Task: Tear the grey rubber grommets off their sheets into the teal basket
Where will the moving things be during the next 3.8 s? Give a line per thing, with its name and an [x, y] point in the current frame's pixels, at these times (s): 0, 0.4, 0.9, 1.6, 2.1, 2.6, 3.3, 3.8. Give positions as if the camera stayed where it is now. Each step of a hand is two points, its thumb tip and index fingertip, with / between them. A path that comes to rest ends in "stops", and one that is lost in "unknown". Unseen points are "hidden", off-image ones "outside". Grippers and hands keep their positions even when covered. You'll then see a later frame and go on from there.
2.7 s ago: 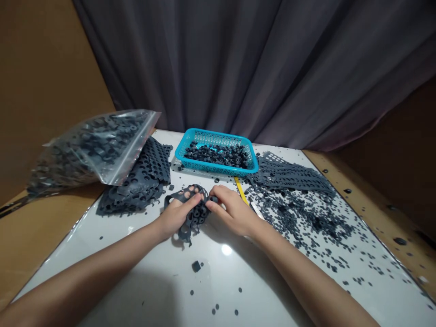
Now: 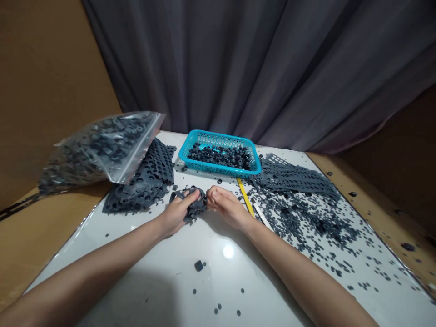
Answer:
grey rubber grommet: hidden hidden hidden hidden hidden hidden [211, 191] [227, 179]
left hand: [201, 191]/[202, 198] [198, 189]/[202, 194] [202, 192]/[198, 188] [203, 195]/[201, 189] [205, 200]/[203, 199] [206, 198]/[204, 198] [203, 193]/[204, 191] [194, 179]/[192, 184]
right hand: [214, 192]/[215, 202] [229, 181]/[224, 191] [231, 184]/[222, 197] [224, 170]/[226, 158] [208, 206]/[218, 202] [209, 203]/[221, 214] [214, 188]/[216, 200] [230, 171]/[225, 190]

